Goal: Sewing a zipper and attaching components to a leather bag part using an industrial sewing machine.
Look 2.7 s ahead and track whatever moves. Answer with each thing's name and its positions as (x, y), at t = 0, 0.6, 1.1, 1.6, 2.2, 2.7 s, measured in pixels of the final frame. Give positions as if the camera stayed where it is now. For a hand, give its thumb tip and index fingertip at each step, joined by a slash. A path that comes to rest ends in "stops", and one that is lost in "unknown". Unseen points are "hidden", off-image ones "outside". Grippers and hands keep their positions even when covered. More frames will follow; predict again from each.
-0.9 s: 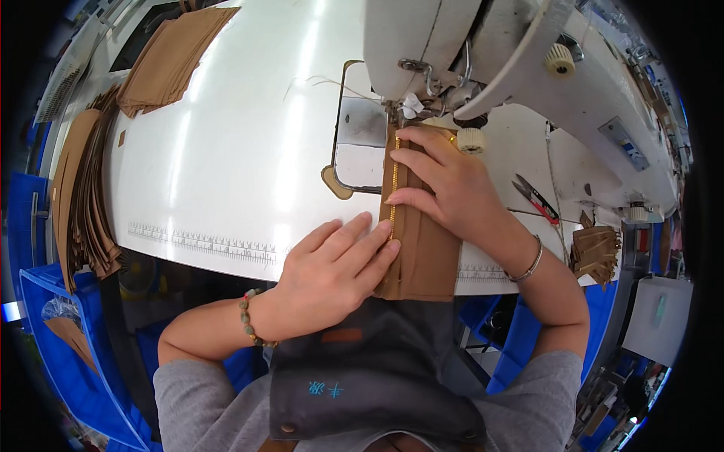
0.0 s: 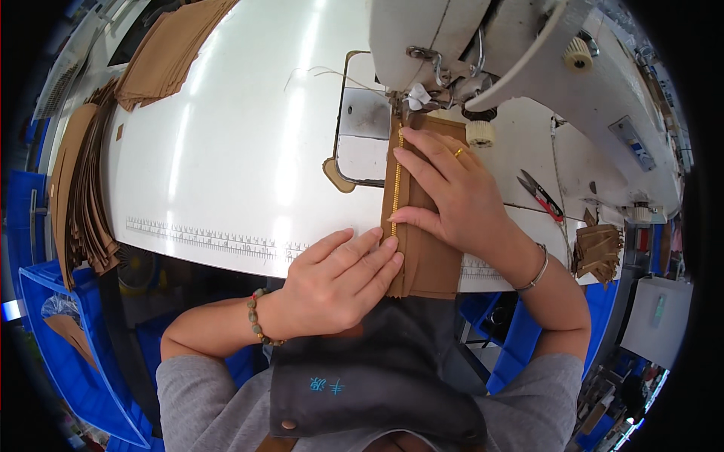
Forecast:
brown leather panel with slot: (66, 177) (66, 177) (66, 177) (62, 174) (220, 219) (334, 279)
left hand: (373, 277)/(393, 256) (370, 289)/(389, 262) (141, 193)/(133, 173) (62, 194)/(63, 193) (225, 269)/(251, 195) (394, 244)/(418, 182)
right hand: (392, 218)/(402, 152) (390, 230)/(395, 155) (399, 236)/(402, 151) (400, 235)/(403, 150) (392, 243)/(398, 157) (410, 210)/(401, 154)

